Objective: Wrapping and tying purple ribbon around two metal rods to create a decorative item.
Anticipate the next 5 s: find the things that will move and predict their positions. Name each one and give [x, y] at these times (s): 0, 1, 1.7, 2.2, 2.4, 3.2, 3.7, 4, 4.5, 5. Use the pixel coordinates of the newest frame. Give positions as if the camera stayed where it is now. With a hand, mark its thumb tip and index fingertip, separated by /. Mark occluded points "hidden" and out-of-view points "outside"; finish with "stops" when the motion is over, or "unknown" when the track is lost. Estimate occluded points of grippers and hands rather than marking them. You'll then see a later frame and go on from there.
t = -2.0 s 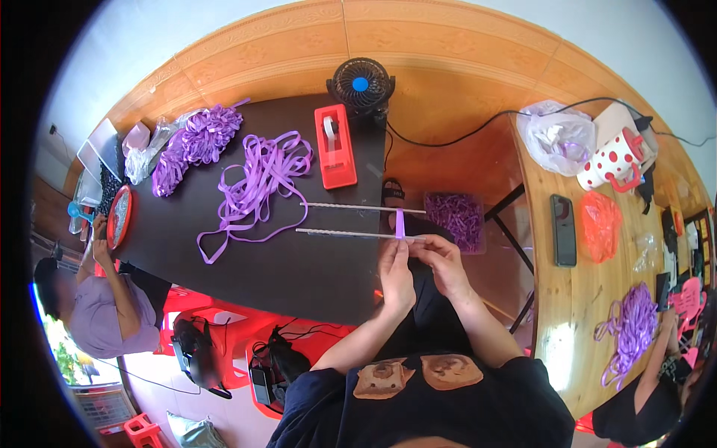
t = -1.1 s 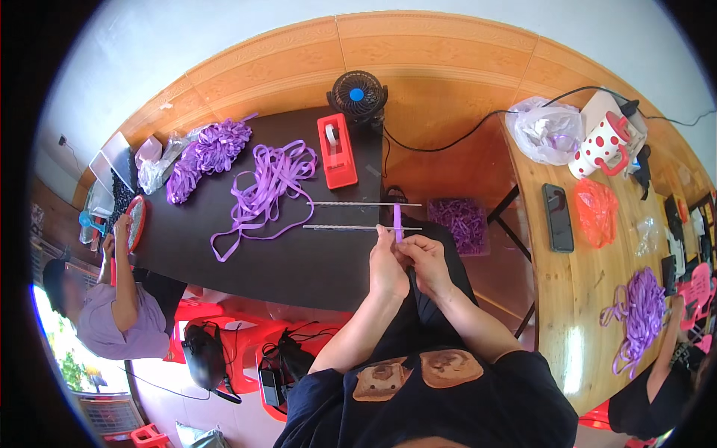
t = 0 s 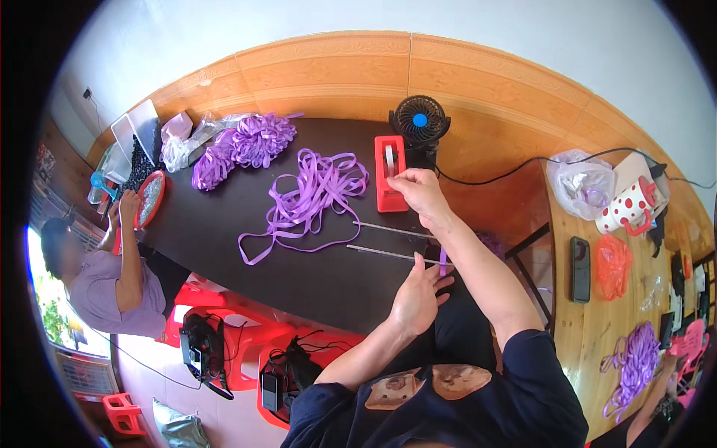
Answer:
piece of clear tape: hidden [406, 212] [442, 249] [441, 250] [442, 250] [449, 252] [446, 255] hidden hidden hidden
left hand: [417, 254]/[453, 264] [420, 256]/[452, 263] [414, 260]/[447, 266] [413, 260]/[447, 266] [414, 260]/[447, 267] [423, 264]/[447, 266] stops
right hand: [390, 180]/[392, 187] [406, 213]/[410, 215] [444, 257]/[447, 256] [442, 256]/[449, 255] [439, 258]/[446, 257] [464, 239]/[463, 252] [454, 259]/[448, 256] [438, 260]/[430, 256] [433, 258]/[427, 252] [449, 259]/[438, 234]

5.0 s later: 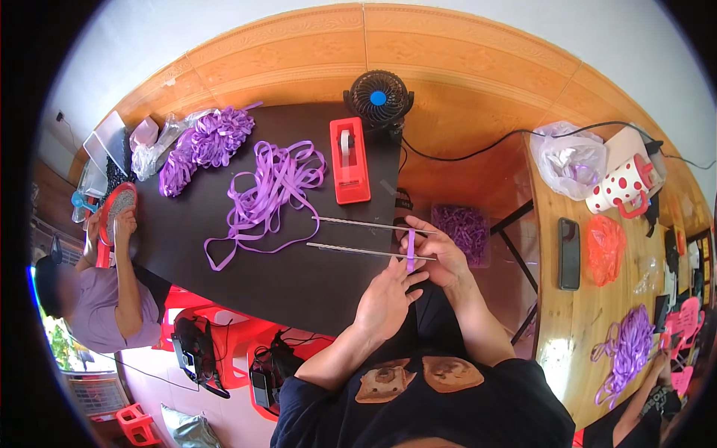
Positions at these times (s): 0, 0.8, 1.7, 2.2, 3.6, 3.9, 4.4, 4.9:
purple ribbon: [298, 241] [298, 241] [298, 241] [298, 241] [298, 241] [301, 238] [332, 272] [431, 312]
left hand: [388, 262]/[419, 257] [386, 259]/[418, 257] [390, 261]/[417, 260] [388, 261]/[420, 259] [363, 292]/[368, 290] [311, 238]/[303, 226] [376, 319]/[375, 313] [353, 346]/[356, 348]
right hand: [420, 249]/[408, 221] [419, 237]/[402, 208] [421, 243]/[412, 243] [430, 247]/[425, 214] [496, 249]/[498, 241] [476, 255]/[478, 247] [388, 300]/[373, 287] [499, 240]/[493, 229]

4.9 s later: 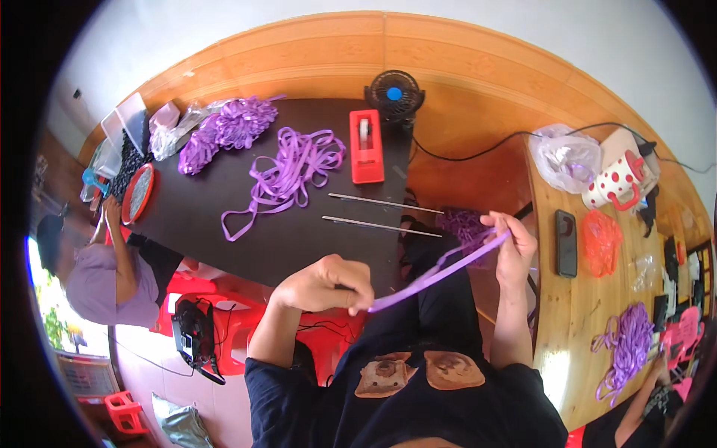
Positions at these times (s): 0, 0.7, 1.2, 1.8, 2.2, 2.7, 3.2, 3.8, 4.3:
purple ribbon: [439, 276] [463, 267] [444, 269] [424, 294] [436, 271] [421, 284] [441, 267] [435, 222] [418, 226]
left hand: [364, 307]/[367, 309] [449, 237]/[465, 248] [437, 282]/[436, 277] [431, 284]/[433, 293] [424, 274]/[429, 286] [424, 270]/[432, 285] [436, 278]/[443, 280] [429, 247]/[435, 243] [416, 241]/[421, 238]
right hand: [500, 220]/[494, 212] [441, 308]/[444, 289] [449, 270]/[444, 255] [443, 285]/[428, 261] [461, 260]/[458, 252] [431, 280]/[427, 261] [454, 261]/[449, 243] [443, 207]/[434, 198] [418, 215]/[412, 207]

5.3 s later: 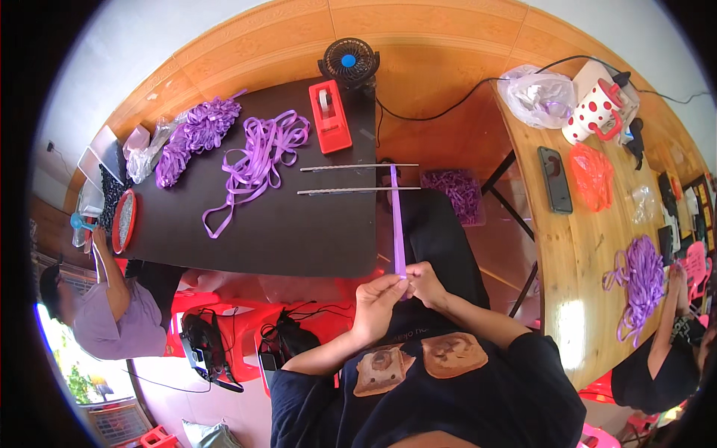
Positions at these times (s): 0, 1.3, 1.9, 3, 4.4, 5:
purple ribbon: [398, 227] [395, 242] [398, 230] [398, 219] [392, 167] [397, 193]
left hand: [403, 284]/[410, 279] [397, 264]/[392, 267] [402, 269]/[401, 269] [398, 261]/[402, 258] [399, 203]/[397, 190] [396, 199]/[402, 193]
right hand: [396, 280]/[398, 288] [396, 315]/[407, 314] [394, 208]/[392, 212] [415, 236]/[408, 225] [392, 157]/[389, 161] [397, 201]/[389, 206]

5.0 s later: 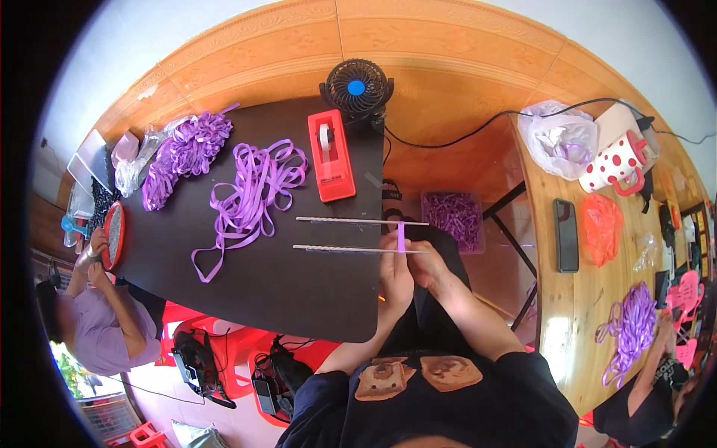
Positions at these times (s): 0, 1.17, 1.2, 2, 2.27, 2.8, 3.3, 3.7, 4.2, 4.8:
purple ribbon: [401, 237] [401, 262] [402, 261] [407, 253] [406, 220] [404, 233] [399, 233] [398, 231] [398, 235] [400, 237]
left hand: [400, 247]/[406, 241] [398, 315]/[407, 322] [398, 316]/[406, 322] [406, 303]/[408, 293] [410, 269]/[405, 251] [404, 234]/[395, 215] [399, 237]/[402, 227] [400, 244]/[403, 230] [387, 250]/[400, 244] [373, 239]/[409, 243]
right hand: [399, 243]/[391, 247] [414, 295]/[407, 286] [412, 297]/[406, 288] [413, 260]/[411, 253] [400, 201]/[405, 203] [401, 215]/[397, 222] [418, 243]/[414, 228] [402, 257]/[397, 252] [399, 259]/[396, 267] [403, 260]/[398, 267]

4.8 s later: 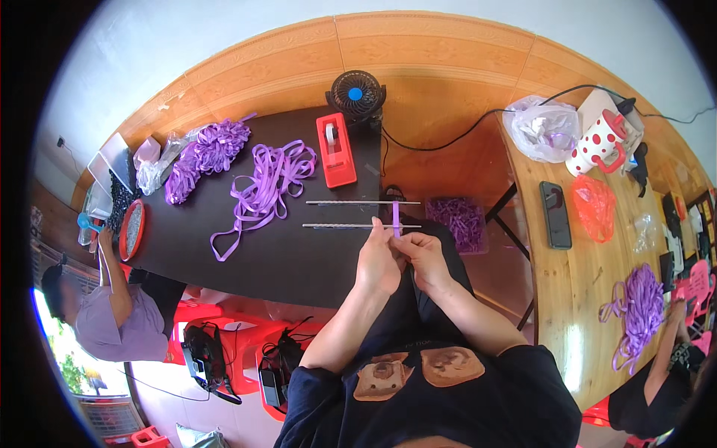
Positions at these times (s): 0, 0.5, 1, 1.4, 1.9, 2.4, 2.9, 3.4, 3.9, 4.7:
piece of clear tape: hidden hidden hidden [334, 148] [341, 169] [346, 177] [364, 168] [399, 213] stops
right hand: [399, 241]/[395, 246] [398, 182]/[394, 180] [336, 156]/[341, 165] [333, 153]/[336, 155] [341, 175]/[344, 183] [344, 181]/[349, 185] [368, 179]/[372, 180] [403, 218]/[408, 220] stops

